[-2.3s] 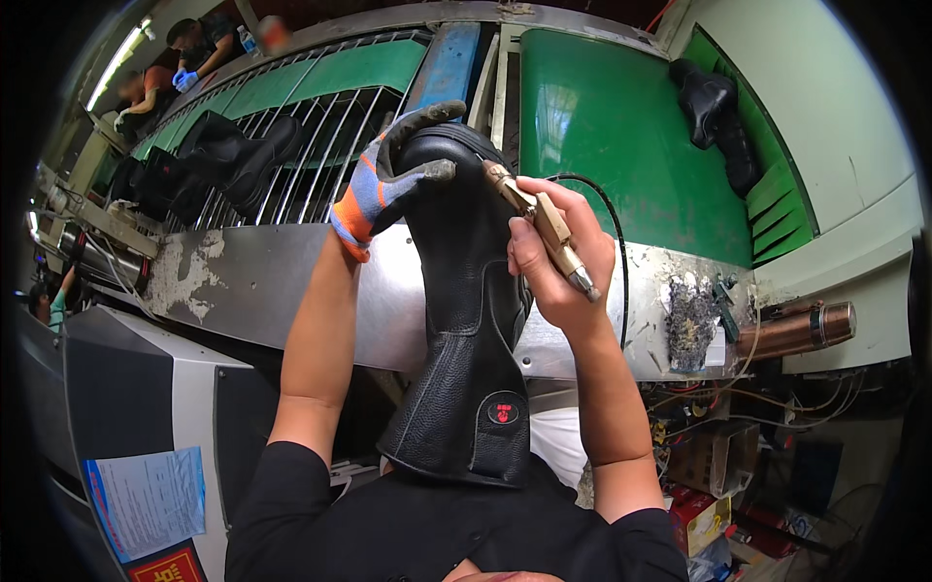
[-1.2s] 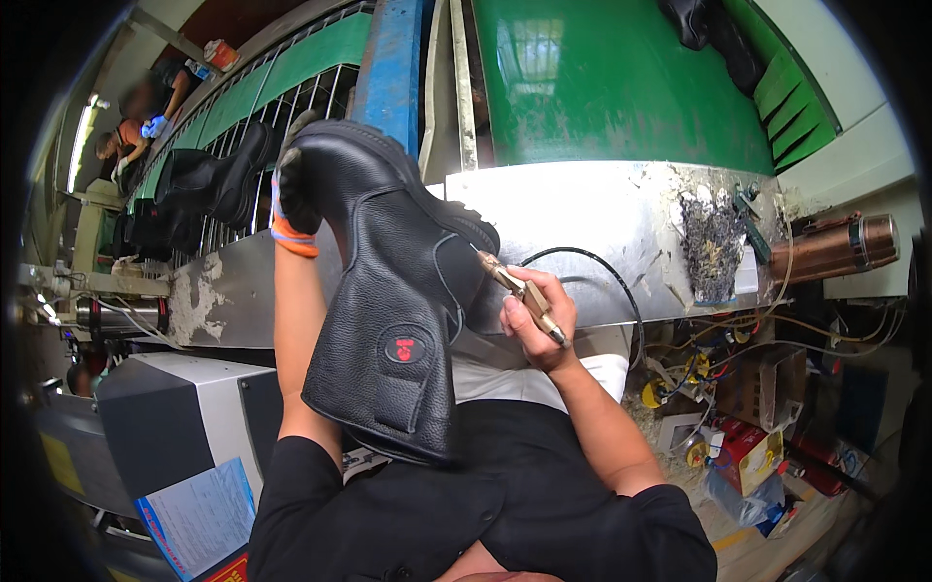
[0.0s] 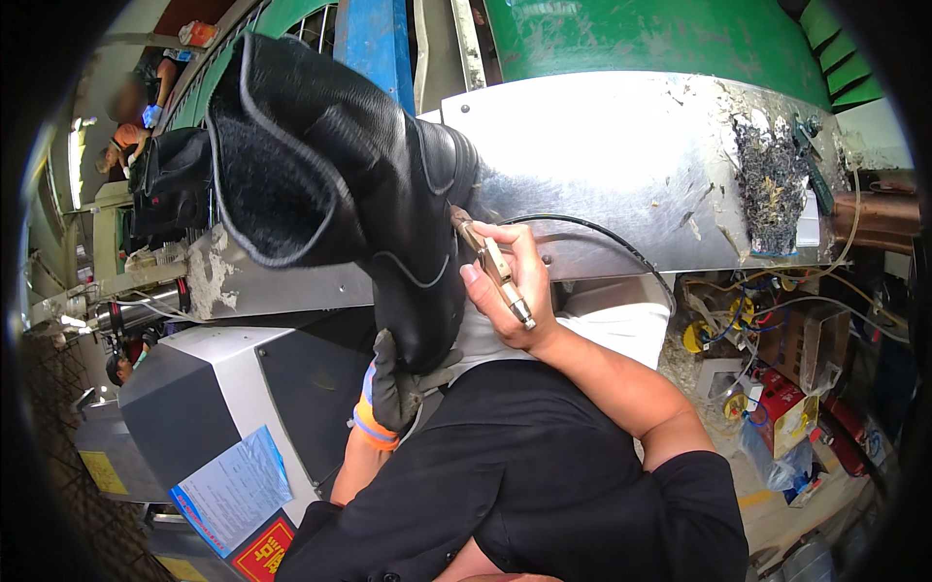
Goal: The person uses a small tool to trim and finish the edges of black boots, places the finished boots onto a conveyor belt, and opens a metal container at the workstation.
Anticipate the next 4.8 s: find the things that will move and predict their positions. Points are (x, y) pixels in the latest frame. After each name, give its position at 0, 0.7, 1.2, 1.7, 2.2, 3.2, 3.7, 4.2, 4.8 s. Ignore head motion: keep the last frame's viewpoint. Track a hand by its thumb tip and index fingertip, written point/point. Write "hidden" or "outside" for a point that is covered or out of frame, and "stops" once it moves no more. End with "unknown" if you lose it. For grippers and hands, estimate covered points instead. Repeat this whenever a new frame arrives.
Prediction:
brass pen-shaped tool with hose: (492, 263) (523, 284) (557, 329) (560, 329) (609, 265) (525, 297) (533, 332) (694, 184) (707, 187)
black leather boot: (364, 189) (383, 181) (349, 187) (335, 215) (338, 200) (339, 305) (335, 313) (294, 9) hidden
left hand: (379, 336)/(427, 326) (400, 315)/(467, 308) (431, 295)/(531, 299) (486, 266)/(557, 309) (270, 238)/(267, 217) (280, 370)/(265, 329) (281, 394)/(273, 351) (185, 23)/outside (208, 39)/(179, 34)
right hand: (469, 269)/(479, 228) (501, 291)/(502, 253) (534, 338)/(538, 302) (534, 336)/(552, 295) (586, 267)/(607, 231) (510, 303)/(517, 259) (526, 346)/(523, 306) (678, 181)/(697, 159) (692, 185)/(706, 162)

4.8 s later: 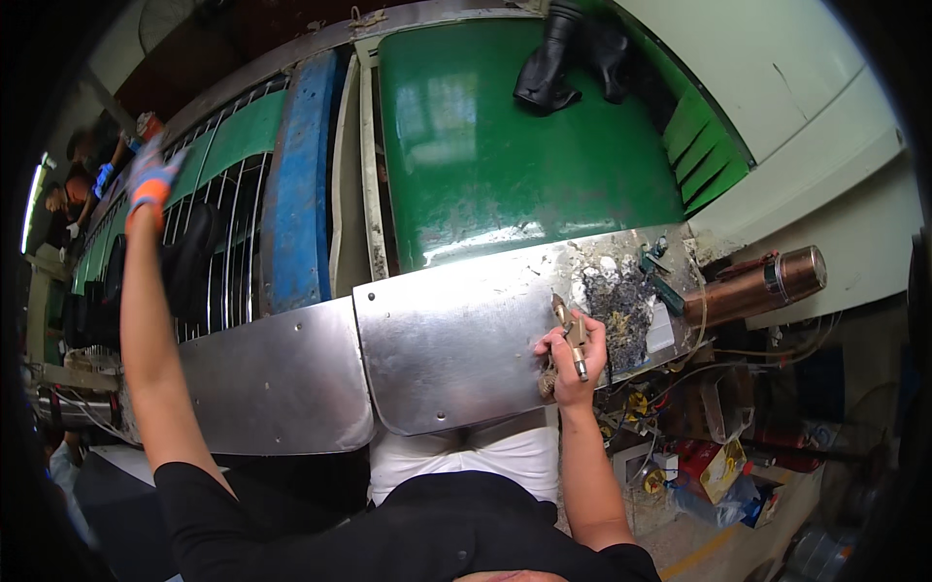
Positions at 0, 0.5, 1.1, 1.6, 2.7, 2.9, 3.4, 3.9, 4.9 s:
brass pen-shaped tool with hose: (571, 335) (582, 325) (583, 323) (603, 334) (348, 333) (378, 338) (404, 376) (413, 368) (403, 402)
black leather boot: (178, 269) (176, 273) (240, 346) (249, 333) (302, 388) (304, 382) (306, 377) (309, 390) (307, 352)
left hand: (180, 152)/(158, 131) (170, 265)/(163, 265) (303, 299)/(275, 218) (279, 327)/(255, 256) (246, 290)/(233, 218) (237, 271)/(235, 210) (216, 254)/(230, 209) (195, 328)/(220, 312) (332, 458)/(375, 452)
right hand: (557, 337)/(570, 314) (569, 328)/(582, 306) (569, 329)/(583, 307) (590, 326)/(605, 300) (331, 339)/(311, 295) (363, 345)/(354, 308) (389, 389)/(381, 353) (399, 377)/(391, 350) (387, 407)/(381, 378)

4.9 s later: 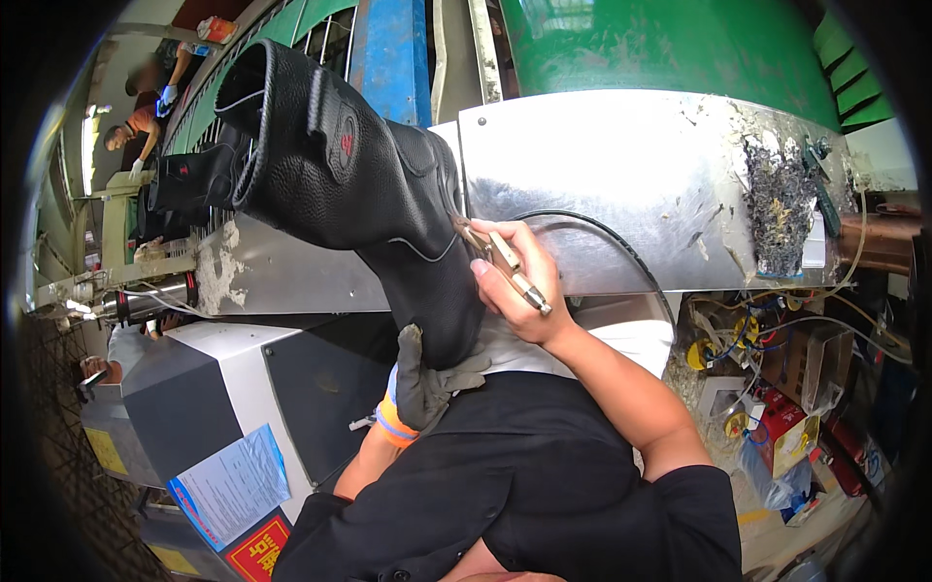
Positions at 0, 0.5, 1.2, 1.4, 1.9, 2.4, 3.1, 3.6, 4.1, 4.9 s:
brass pen-shaped tool with hose: (501, 260) (556, 311) (598, 340) (605, 337) (598, 231) (529, 348) (712, 227) (716, 216) (736, 225) (729, 214)
black leather boot: (382, 196) (384, 187) (384, 176) (380, 177) (370, 288) (364, 297) (323, 163) outside stops
black leather boot: (197, 178) (197, 178) (197, 178) (197, 178) (197, 178) (197, 178) (197, 178) (197, 178) (197, 178) (218, 165)
left hand: (404, 328)/(460, 323) (448, 301)/(521, 307) (405, 288)/(415, 271) (285, 189)/(284, 177) (277, 313)/(275, 284) (278, 342)/(276, 307) (185, 134)/(204, 102) (648, 56)/(643, 3) (361, 185)/(333, 162) (235, 170)/(228, 168)
right hand: (479, 265)/(475, 228) (536, 319)/(535, 278) (577, 347)/(589, 304) (587, 343)/(591, 302) (578, 247)/(566, 210) (514, 362)/(519, 312) (696, 224)/(709, 191) (700, 216)/(713, 186) (720, 227)/(734, 193) (718, 219)/(731, 186)

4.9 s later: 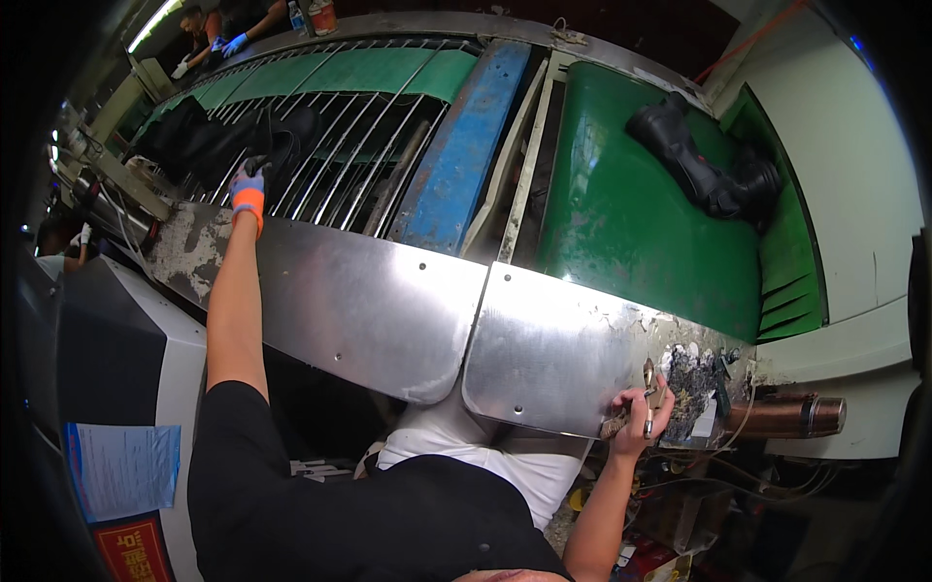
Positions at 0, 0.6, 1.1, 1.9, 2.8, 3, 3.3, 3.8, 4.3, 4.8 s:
brass pen-shaped tool with hose: (651, 396) (651, 399) (651, 397) (589, 401) (541, 352) (528, 363) (527, 371) (528, 359) (494, 373) (486, 395)
black leather boot: (262, 145) (380, 324) (378, 324) (466, 347) (463, 320) (456, 315) (433, 310) (405, 313) (409, 285) (434, 278)
left hand: (273, 163)/(268, 156) (314, 412)/(324, 388) (478, 275)/(489, 227) (473, 209)/(476, 137) (480, 158)/(493, 119) (468, 148)/(485, 118) (423, 135)/(449, 121) (323, 214)/(354, 216) (330, 378)/(352, 381) (382, 394)/(409, 405)
right hand: (643, 398)/(658, 378) (641, 400)/(658, 379) (638, 396)/(657, 376) (577, 405)/(593, 372) (522, 350)/(541, 322) (511, 362)/(529, 335) (513, 373)/(523, 348) (516, 354)/(516, 334) (478, 365)/(488, 344) (466, 393)/(478, 369)

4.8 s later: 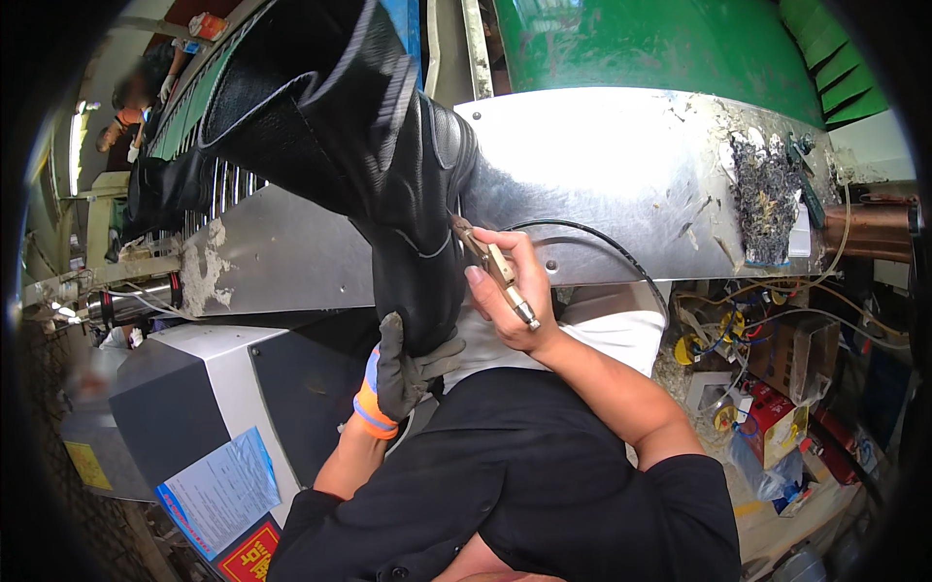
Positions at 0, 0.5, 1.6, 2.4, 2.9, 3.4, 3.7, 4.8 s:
brass pen-shaped tool with hose: (497, 269) (536, 326) (587, 294) (540, 282) (711, 228) (709, 204) (713, 202) (761, 210)
black leather boot: (371, 167) (357, 167) (356, 153) (345, 271) (338, 251) outside outside outside
left hand: (387, 317)/(434, 313) (425, 300)/(504, 315) (266, 171)/(270, 151) (267, 343)/(269, 305) (205, 295)/(220, 248) unknown
right hand: (469, 276)/(475, 240) (514, 336)/(516, 298) (567, 296)/(572, 259) (523, 280)/(538, 242) (696, 229)/(710, 198) (696, 201)/(706, 177) (698, 201)/(709, 175) (744, 202)/(757, 173)

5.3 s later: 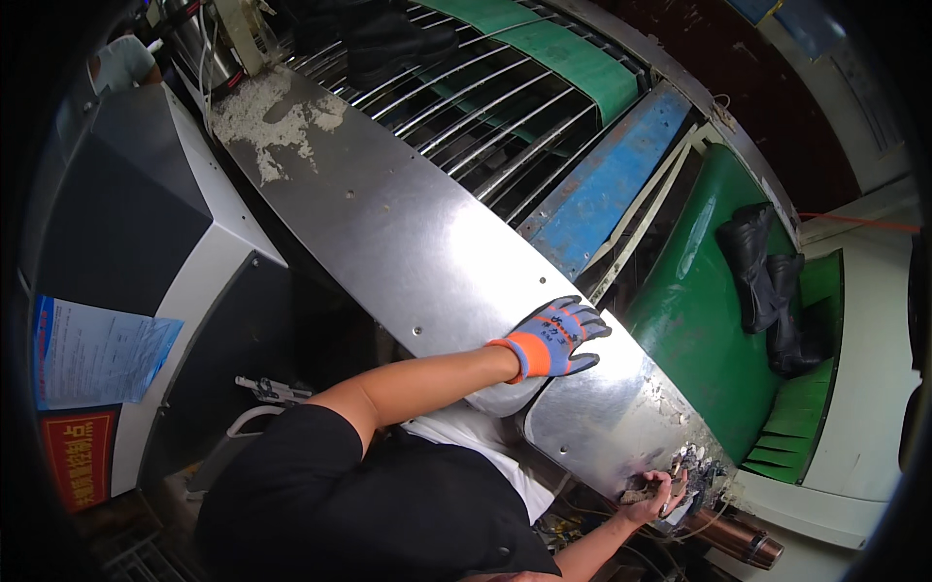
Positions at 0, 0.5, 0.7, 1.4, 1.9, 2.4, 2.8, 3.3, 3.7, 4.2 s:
brass pen-shaped tool with hose: (674, 486) (666, 492) (664, 491) (665, 479) (664, 477) (660, 476) (656, 511) (623, 476) (700, 409) (625, 415)
black leather boot: (382, 39) (382, 39) (388, 32) (448, 276) (439, 275) (450, 349) (557, 370) (590, 373) (589, 348) (566, 329)
left hand: (595, 360)/(607, 328) (496, 40)/outside (372, 35)/(351, 23) (395, 416)/(374, 390) (531, 231)/(534, 157) (523, 377)/(599, 318) (641, 299)/(655, 201) (727, 341)/(755, 281) (735, 302)/(750, 256) (730, 259)/(738, 232)
right hand: (668, 482)/(686, 469) (664, 490)/(679, 478) (663, 487)/(677, 477) (662, 478)/(676, 465) (662, 474)/(677, 461) (654, 473)/(671, 460) (658, 502)/(675, 500) (609, 474)/(637, 458) (689, 395)/(723, 382) (614, 404)/(643, 389)

